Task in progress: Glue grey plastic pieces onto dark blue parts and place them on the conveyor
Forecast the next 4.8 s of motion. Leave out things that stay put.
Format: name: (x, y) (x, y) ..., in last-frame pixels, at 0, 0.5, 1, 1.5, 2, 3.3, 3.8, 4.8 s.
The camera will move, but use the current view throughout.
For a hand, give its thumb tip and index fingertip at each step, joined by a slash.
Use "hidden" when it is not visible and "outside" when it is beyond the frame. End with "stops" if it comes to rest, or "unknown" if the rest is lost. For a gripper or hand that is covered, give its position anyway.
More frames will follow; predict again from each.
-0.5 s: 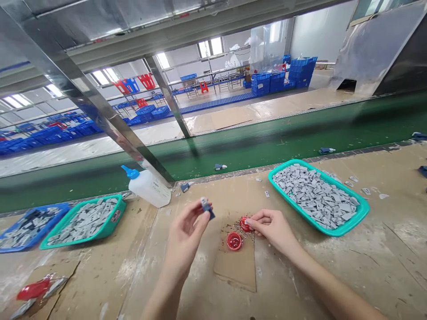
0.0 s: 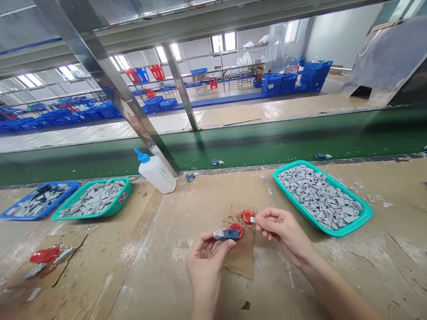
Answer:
dark blue part with grey tip: (228, 235) (244, 238) (249, 237) (253, 228) (257, 230) (257, 214) (239, 188) hidden
dark blue part with grey tip: (323, 156) (323, 156) (323, 156) (323, 156) (323, 156) (323, 156) (323, 156) (235, 156)
small grey plastic piece: (252, 220) (251, 237) (255, 239) (257, 228) (259, 230) (258, 225) hidden hidden
left hand: (234, 238)/(222, 234) (250, 244)/(240, 239) (251, 245)/(248, 240) (247, 239)/(248, 232) (249, 241)/(257, 237) (258, 231)/(254, 211) (239, 191)/(239, 183) (232, 160)/(236, 157)
right hand: (255, 218)/(256, 224) (252, 232)/(257, 239) (253, 236)/(257, 237) (260, 227)/(257, 225) (262, 233)/(256, 228) (265, 225)/(261, 232) (320, 193)/(317, 188) (300, 184)/(298, 186)

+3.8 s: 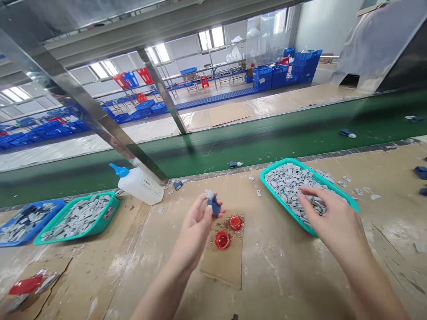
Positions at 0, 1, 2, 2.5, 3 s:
dark blue part with grey tip: (213, 204) hidden (154, 184) stops
dark blue part with grey tip: (235, 164) (219, 162) (187, 255) (203, 254) (212, 257)
small grey plastic piece: hidden hidden (232, 223) (225, 245) (227, 254)
left hand: (215, 205)/(218, 194) (218, 166)/(223, 162) (203, 255)/(193, 254) (220, 254)/(209, 249) (226, 260)/(220, 255)
right hand: (302, 198)/(300, 191) (286, 186)/(285, 188) (232, 223)/(237, 227) (228, 245)/(233, 250) (224, 254)/(232, 253)

